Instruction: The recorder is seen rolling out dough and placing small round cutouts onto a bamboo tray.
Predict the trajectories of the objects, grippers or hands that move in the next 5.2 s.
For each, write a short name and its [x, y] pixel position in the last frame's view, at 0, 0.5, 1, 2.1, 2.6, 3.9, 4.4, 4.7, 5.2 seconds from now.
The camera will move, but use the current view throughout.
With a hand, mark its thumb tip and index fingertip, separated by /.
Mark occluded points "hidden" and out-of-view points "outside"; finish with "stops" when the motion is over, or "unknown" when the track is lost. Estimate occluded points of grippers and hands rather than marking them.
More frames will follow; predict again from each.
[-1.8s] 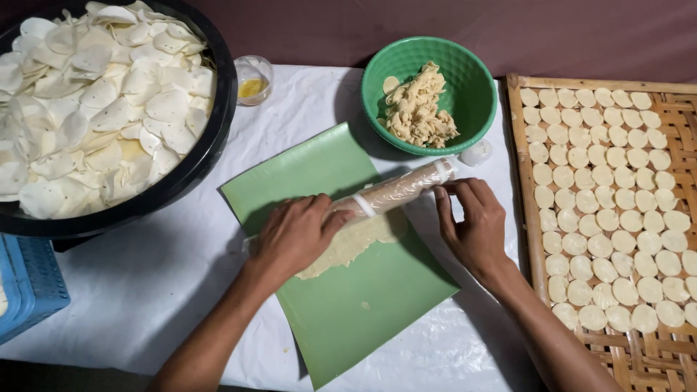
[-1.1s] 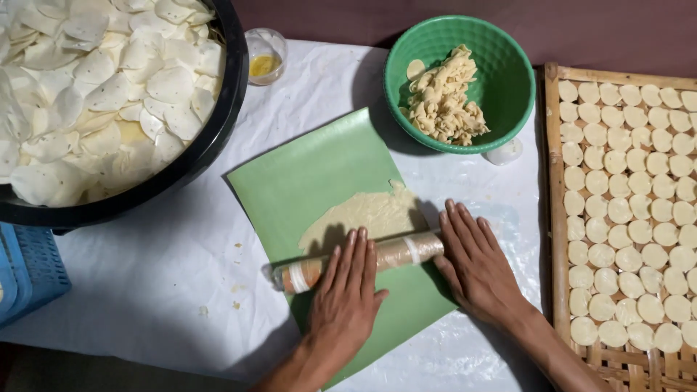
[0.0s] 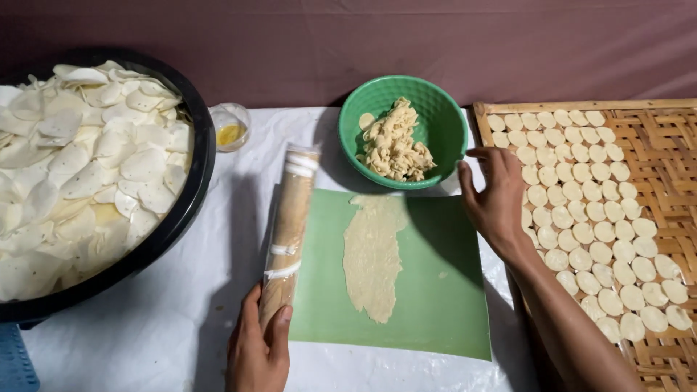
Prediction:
plastic-wrapped wooden rolling pin: [285, 248] [293, 275] [291, 270] [298, 271] [344, 239] [381, 226] [380, 219] [378, 216] [383, 219]
small lump of dough: hidden hidden hidden [422, 217] [400, 244] stops
left hand: [284, 315]/[263, 289] [297, 318]/[280, 302] [291, 307]/[279, 295] [296, 307]/[289, 293] [321, 284]/[311, 235] [371, 214]/[353, 181] [359, 191]/[337, 173] [362, 196]/[344, 173] [366, 202]/[348, 174]
right hand: [462, 164]/[471, 153] [394, 119]/[406, 130] [389, 151]/[375, 132] [439, 227]/[426, 202] [443, 261]/[454, 222] [426, 221]/[436, 190] [438, 188]/[444, 198] [434, 200]/[440, 180] [436, 211]/[451, 180]

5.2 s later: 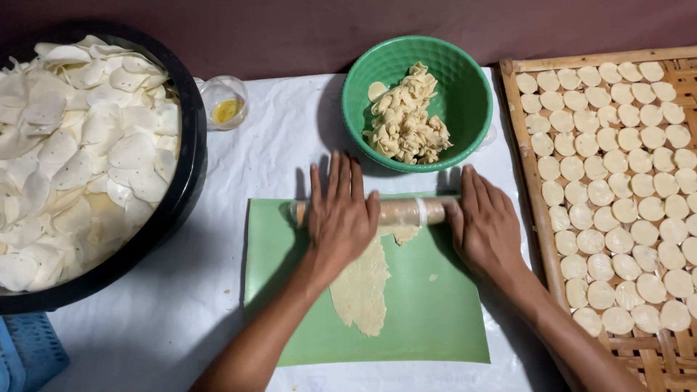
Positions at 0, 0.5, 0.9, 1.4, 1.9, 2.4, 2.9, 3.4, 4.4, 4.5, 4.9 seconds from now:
plastic-wrapped wooden rolling pin: [390, 211] [393, 209] [392, 227] [388, 239] [389, 246] [390, 227] [398, 229] [400, 230] [399, 213] stops
small lump of dough: hidden hidden hidden hidden hidden hidden hidden hidden [428, 178] [415, 217] [382, 255]
left hand: [372, 192]/[353, 163] [369, 178]/[338, 146] [371, 210]/[351, 180] [372, 235]/[349, 201] [376, 247]/[353, 205] [375, 217]/[348, 179] [389, 245]/[357, 191] [393, 246]/[356, 192] [391, 213]/[351, 171] [389, 211]/[351, 171] [383, 204]/[354, 175]
right hand: [448, 202]/[466, 167] [449, 170]/[458, 173] [450, 200]/[450, 175] [439, 233]/[453, 192] [444, 250]/[460, 207] [456, 211]/[473, 173] [464, 175]/[472, 151] [435, 142]/[431, 126] [440, 175]/[439, 160] [427, 215]/[434, 197] [396, 271]/[401, 262]

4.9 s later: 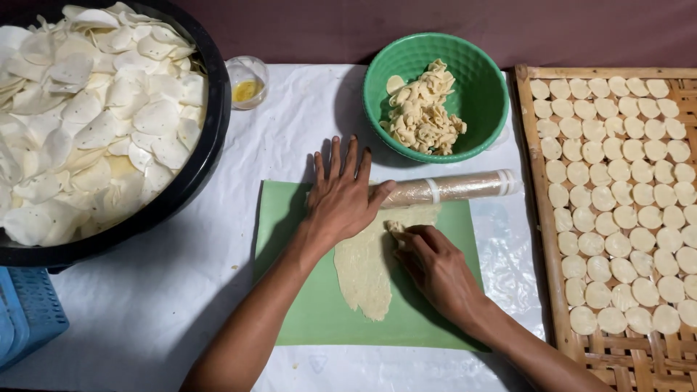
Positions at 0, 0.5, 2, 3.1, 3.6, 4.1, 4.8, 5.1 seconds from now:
plastic-wrapped wooden rolling pin: [412, 193] [413, 208] [422, 241] [423, 249] [426, 251] [429, 284] [417, 228] [421, 253]
small lump of dough: [393, 229] [386, 231] [398, 258] stops
left hand: [393, 184]/[365, 154] [385, 202]/[376, 168] [374, 237]/[369, 194] [375, 239]/[358, 198] [379, 236]/[358, 198] [376, 301]/[368, 265] [367, 192]/[345, 173] [374, 246]/[358, 207]
right hand: [400, 251]/[405, 243] [395, 268]/[393, 238] [430, 248]/[436, 206] [439, 237]/[454, 197] [447, 239]/[464, 198] [437, 322]/[461, 260] [430, 179]/[445, 183] [437, 236]/[447, 199]

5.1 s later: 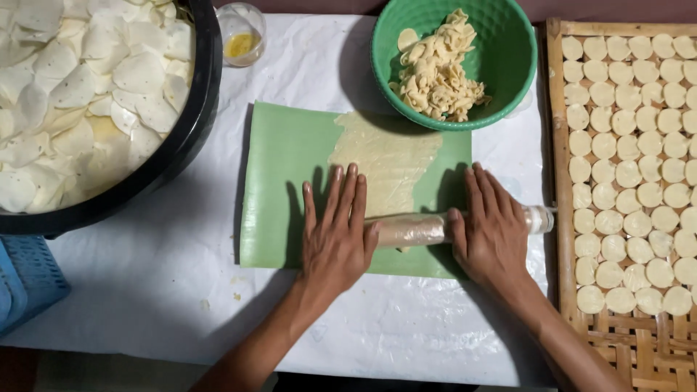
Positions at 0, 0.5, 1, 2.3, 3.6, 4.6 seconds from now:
plastic-wrapped wooden rolling pin: [431, 228] [434, 221] [432, 211] [437, 241] [381, 187] [377, 159]
left hand: [380, 218]/[363, 176] [382, 217]/[360, 171] [384, 199]/[358, 150] [399, 273]/[365, 218] [320, 211]/[319, 178] [331, 187]/[324, 150]
right hand: [451, 209]/[465, 168] [448, 209]/[470, 161] [455, 196]/[468, 151] [445, 255]/[474, 199] [516, 227]/[527, 214] [431, 173]/[431, 159]

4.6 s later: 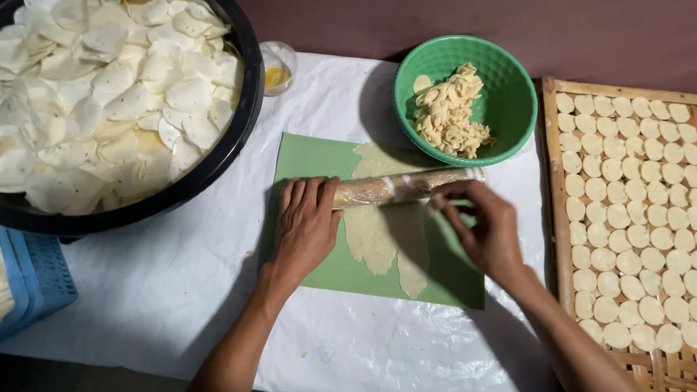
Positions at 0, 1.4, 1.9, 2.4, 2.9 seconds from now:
plastic-wrapped wooden rolling pin: [383, 189] [414, 231] [415, 234] [409, 258] [413, 259]
small lump of dough: [437, 203] [392, 260] [389, 256] hidden hidden
left hand: [338, 212]/[336, 178] [360, 246]/[361, 216] [373, 207]/[361, 182] [374, 256]/[360, 216] [380, 270]/[368, 237]
right hand: [434, 204]/[435, 191] [402, 279]/[397, 247] [448, 225]/[452, 215] [437, 244]/[443, 204] [433, 261]/[444, 220]

